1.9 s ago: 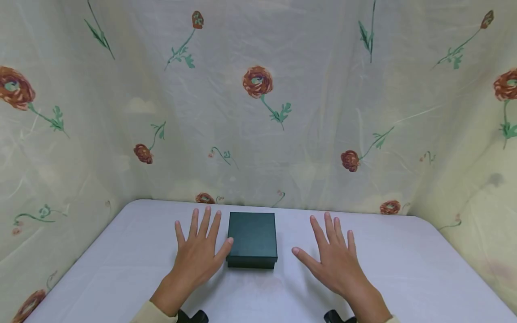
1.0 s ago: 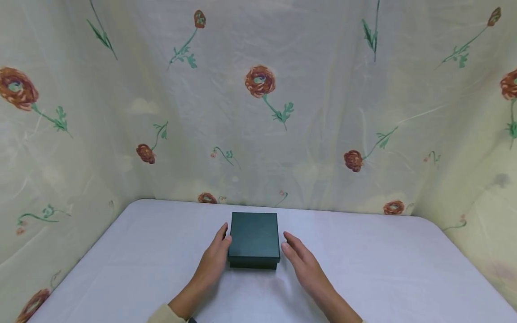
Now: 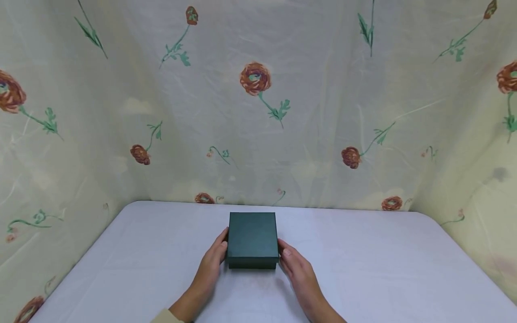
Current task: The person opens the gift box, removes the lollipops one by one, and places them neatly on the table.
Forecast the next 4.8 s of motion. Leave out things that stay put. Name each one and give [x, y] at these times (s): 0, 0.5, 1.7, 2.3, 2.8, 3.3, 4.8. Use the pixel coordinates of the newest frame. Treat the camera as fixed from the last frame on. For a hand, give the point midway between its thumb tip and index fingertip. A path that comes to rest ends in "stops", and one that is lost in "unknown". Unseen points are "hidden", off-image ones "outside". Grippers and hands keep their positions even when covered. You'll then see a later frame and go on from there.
dark green box lid: [253, 236] [253, 233] [226, 207] [205, 200] [199, 196] [190, 205] [186, 238]
right hand: [286, 237] [284, 235] [261, 207] [241, 197] [235, 197] [228, 201] unknown

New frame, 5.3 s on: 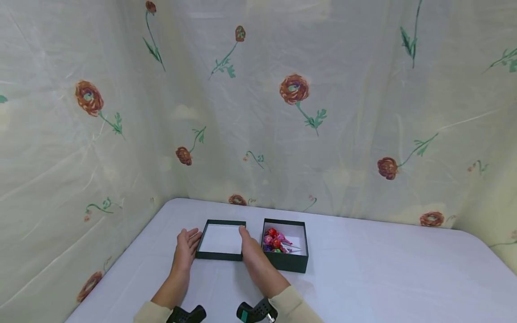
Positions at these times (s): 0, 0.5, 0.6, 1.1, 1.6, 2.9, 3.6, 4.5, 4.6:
left hand: [203, 223] [215, 215] [220, 214] [247, 216] [263, 226] [270, 235] stops

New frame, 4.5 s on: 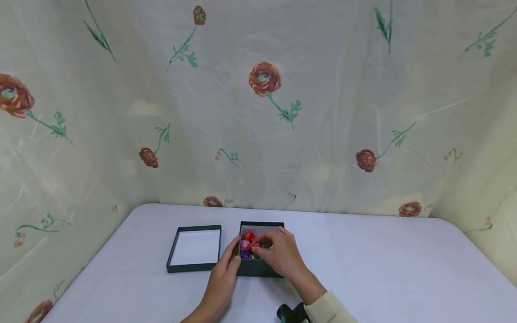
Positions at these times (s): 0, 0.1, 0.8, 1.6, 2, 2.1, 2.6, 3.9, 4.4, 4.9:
red lollipop: [254, 245] [255, 244] [258, 239] [284, 218] [299, 218] [302, 219] [310, 234] [313, 245] stops
right hand: [261, 240] [262, 239] [263, 232] [286, 213] [300, 213] [303, 215] [310, 228] [314, 236] stops

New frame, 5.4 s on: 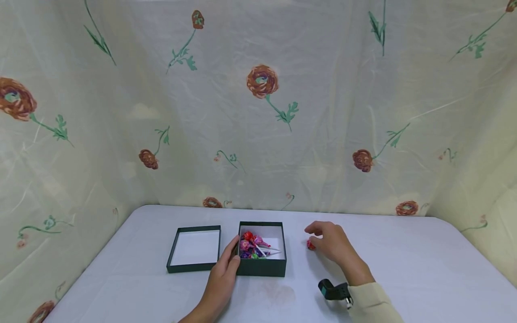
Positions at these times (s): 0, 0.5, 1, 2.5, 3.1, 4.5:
right hand: [309, 230] [302, 225] [294, 222] [256, 228] stops

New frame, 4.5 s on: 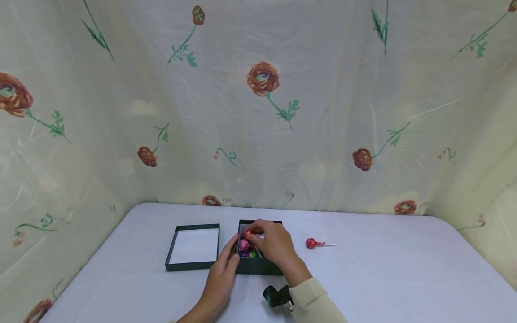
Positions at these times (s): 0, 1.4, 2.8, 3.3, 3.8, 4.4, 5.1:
red lollipop: [249, 235] [285, 212] [313, 232] [311, 236] stops
right hand: [254, 228] [287, 207] [314, 226] [313, 229] [313, 227] [308, 219] [273, 219]

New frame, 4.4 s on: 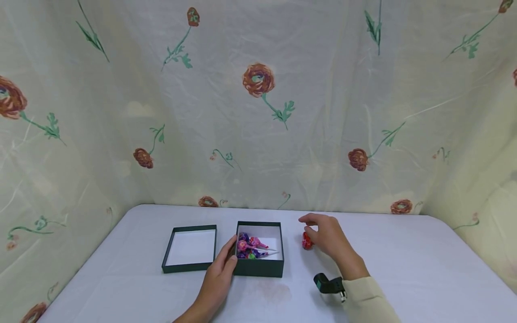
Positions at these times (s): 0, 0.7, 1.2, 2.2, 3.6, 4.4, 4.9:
pink lollipop: [243, 245] [243, 245] [243, 245] [243, 246] [244, 237] [278, 213] [292, 214]
right hand: [304, 219] [269, 220] [251, 230] [248, 240] [251, 230] [283, 210] [295, 210]

